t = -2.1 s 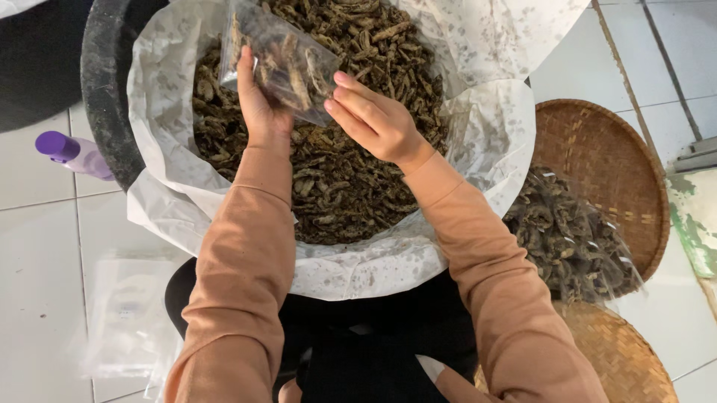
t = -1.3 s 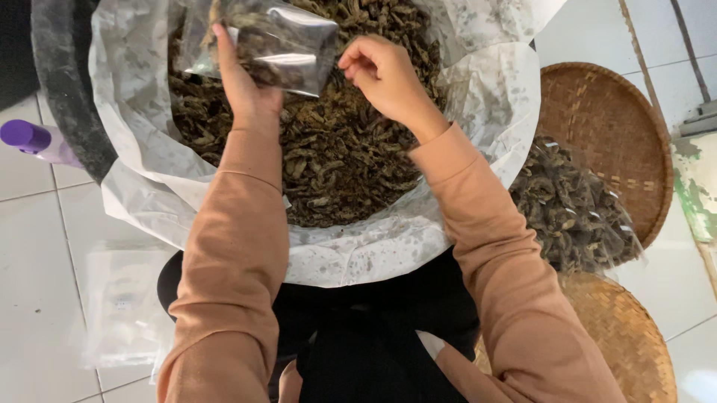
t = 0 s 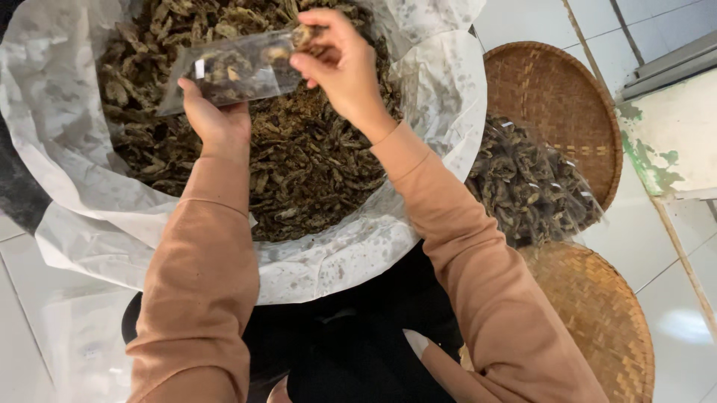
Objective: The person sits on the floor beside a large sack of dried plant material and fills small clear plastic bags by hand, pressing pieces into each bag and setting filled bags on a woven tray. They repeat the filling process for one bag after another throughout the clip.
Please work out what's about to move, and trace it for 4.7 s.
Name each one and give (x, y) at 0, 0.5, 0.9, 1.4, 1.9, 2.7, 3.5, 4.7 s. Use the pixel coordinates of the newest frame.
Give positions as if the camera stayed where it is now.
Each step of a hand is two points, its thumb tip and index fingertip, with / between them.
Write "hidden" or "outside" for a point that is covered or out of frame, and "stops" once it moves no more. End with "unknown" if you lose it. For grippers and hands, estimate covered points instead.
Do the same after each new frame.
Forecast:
clear plastic bag: (233, 69) (243, 77) (200, 64) (206, 78) (257, 91) (229, 78) (204, 70) (252, 58)
left hand: (178, 79)/(200, 56) (189, 85)/(214, 63) (153, 76)/(176, 50) (175, 70)/(188, 46) (226, 80)/(244, 69) (186, 72)/(202, 46) (147, 67)/(169, 40) (241, 45)/(267, 33)
right hand: (295, 56)/(303, 18) (290, 69)/(299, 57) (316, 131)/(320, 100) (334, 110)/(333, 100) unknown

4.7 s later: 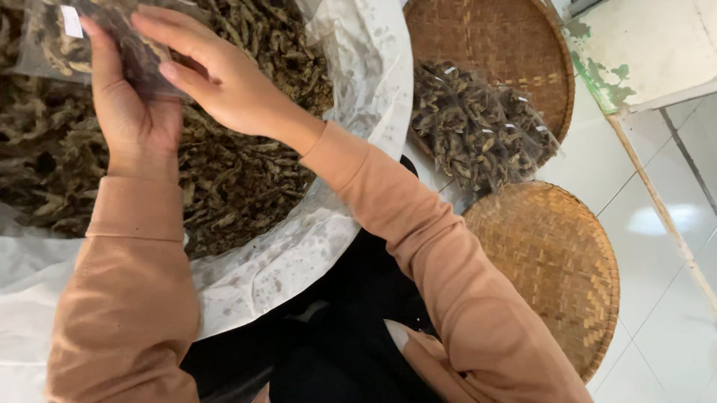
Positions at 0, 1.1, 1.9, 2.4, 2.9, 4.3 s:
clear plastic bag: (112, 47) (516, 131) (539, 111) stops
left hand: (87, 33)/(120, 10) (386, 92)/(386, 50) (290, 189)/(294, 168) (93, 354)/(92, 347) unknown
right hand: (172, 65)/(147, 35) (542, 129)/(551, 119) (497, 83)/(512, 67) outside outside (179, 89)/(139, 59)

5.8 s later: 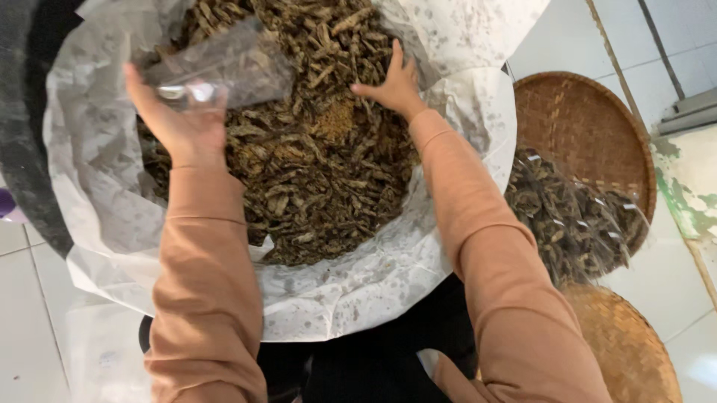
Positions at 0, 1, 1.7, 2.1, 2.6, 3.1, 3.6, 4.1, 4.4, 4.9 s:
clear plastic bag: (213, 73) (249, 84) (259, 87) (254, 82) (274, 87) (262, 71) (241, 86) (261, 71) (224, 69) (228, 61)
handful of dried plant pieces: hidden (383, 33) (317, 44) (304, 54) hidden hidden hidden hidden hidden hidden
left hand: (125, 68)/(139, 62) (181, 86)/(207, 81) (186, 98)/(235, 74) (176, 105)/(226, 77) (200, 95)/(248, 77) (189, 99)/(246, 62) (163, 80)/(208, 42) (223, 59)/(246, 46) (148, 64)/(182, 44) (145, 64)/(185, 39)
right hand: (349, 85)/(386, 25) (374, 39)/outside (326, 74)/(320, 2) (336, 64)/(330, 39) (331, 83)/(302, 62) (294, 122)/(283, 111) (310, 103)/(306, 95) (303, 108)/(272, 85) (326, 153)/(315, 127) (325, 114)/(320, 105)

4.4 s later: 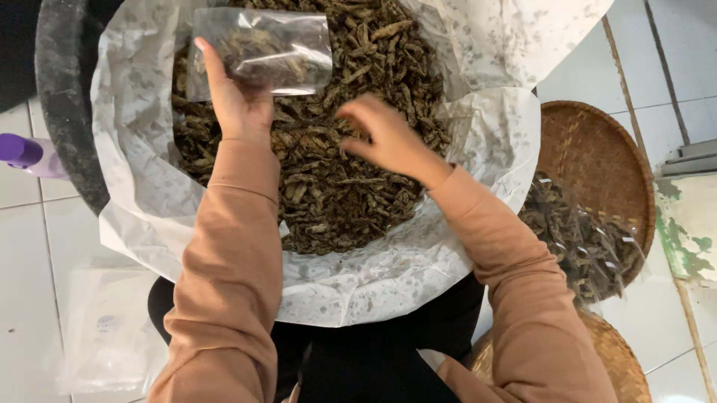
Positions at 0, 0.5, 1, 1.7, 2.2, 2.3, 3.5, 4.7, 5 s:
clear plastic bag: (263, 53) (265, 46) (313, 62) (289, 50) (247, 29) (250, 28) (244, 41) (285, 58) (245, 50)
left hand: (194, 37)/(226, 23) (191, 37)/(230, 18) (267, 42)/(290, 35) (244, 39)/(275, 35) (207, 26)/(226, 18) (213, 28)/(235, 20) (218, 33)/(242, 25) (274, 49)/(296, 42) (216, 32)/(235, 13)
right hand: (350, 148)/(343, 122) (359, 110)/(357, 101) (374, 109)/(369, 115) (369, 86)/(356, 74) (355, 86)/(357, 84) (398, 68)/(405, 63) (328, 173)/(310, 144) (336, 112)/(333, 103) (326, 190)/(320, 182)

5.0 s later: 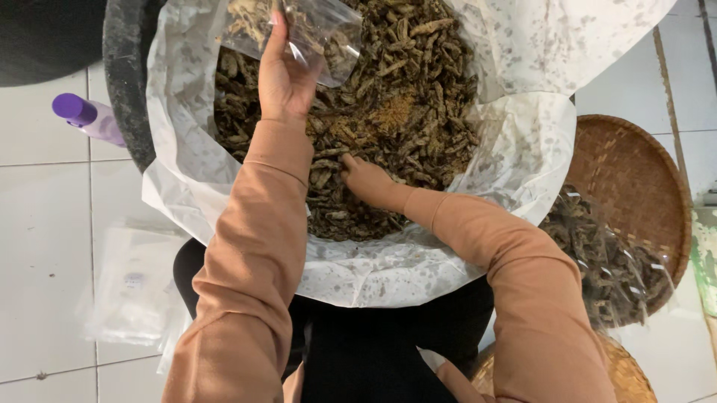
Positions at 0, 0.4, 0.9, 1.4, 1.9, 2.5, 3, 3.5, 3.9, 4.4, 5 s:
clear plastic bag: (294, 36) (295, 31) (328, 49) (322, 39) (296, 26) (374, 47) (642, 139) (632, 272) (634, 285) stops
clear plastic bag: hidden hidden hidden hidden hidden hidden hidden hidden (125, 273) (226, 72) (380, 48)
left hand: (268, 18)/(286, 2) (262, 19)/(293, 2) (287, 42)/(321, 29) (290, 33)/(320, 22) (260, 25)/(285, 3) (369, 48)/(394, 45) (505, 181)/(489, 143) (149, 233)/(89, 226) (161, 262)/(158, 262) (125, 20)/(151, 26) (373, 53)/(342, 43)
right hand: (351, 182)/(346, 174) (387, 92)/(393, 78) (389, 92)/(396, 89) (402, 79)/(389, 64) (355, 115)/(349, 106) (425, 91)/(403, 51) (599, 196)/(637, 151) (599, 240)/(604, 226) (613, 158)/(633, 134) (371, 47)/(371, 18) (427, 53)/(414, 44)

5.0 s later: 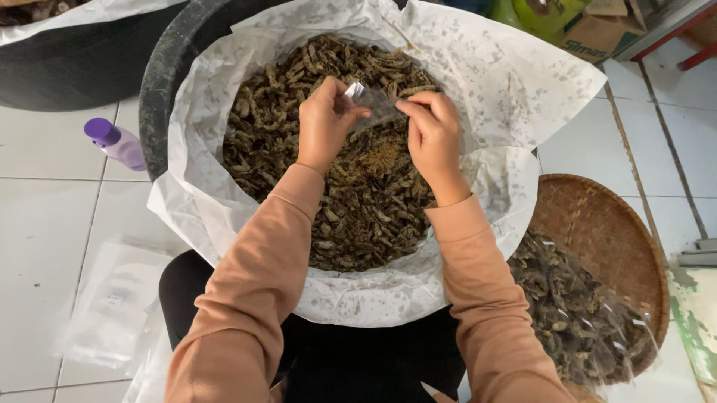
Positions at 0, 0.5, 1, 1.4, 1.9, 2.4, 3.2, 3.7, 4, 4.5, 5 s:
clear plastic bag: (373, 106) (318, 109) (409, 118) (262, 84) (309, 97) (323, 92) (324, 102) (329, 95) (312, 86) (317, 82) (321, 86)
handful of dried plant pieces: hidden hidden hidden hidden hidden (433, 55) (382, 73) (340, 95) hidden hidden hidden
left hand: (368, 111)/(342, 101) (389, 154)/(390, 137) (418, 142)/(382, 100) (213, 71)/(185, 91) (256, 87)/(268, 92) (260, 90)/(290, 108) (269, 87)/(310, 94) (264, 87)/(301, 90) (243, 88)/(281, 82) (247, 90)/(285, 83) (252, 86)/(291, 80)
right hand: (412, 112)/(401, 104) (359, 164)/(352, 148) (378, 124)/(390, 76) (358, 142)/(361, 83) (349, 138)/(333, 98) (415, 76)/(420, 55) (381, 102)/(377, 66) (352, 50)/(363, 44) (372, 38)/(375, 25) (356, 170)/(360, 127) (383, 140)/(378, 134)

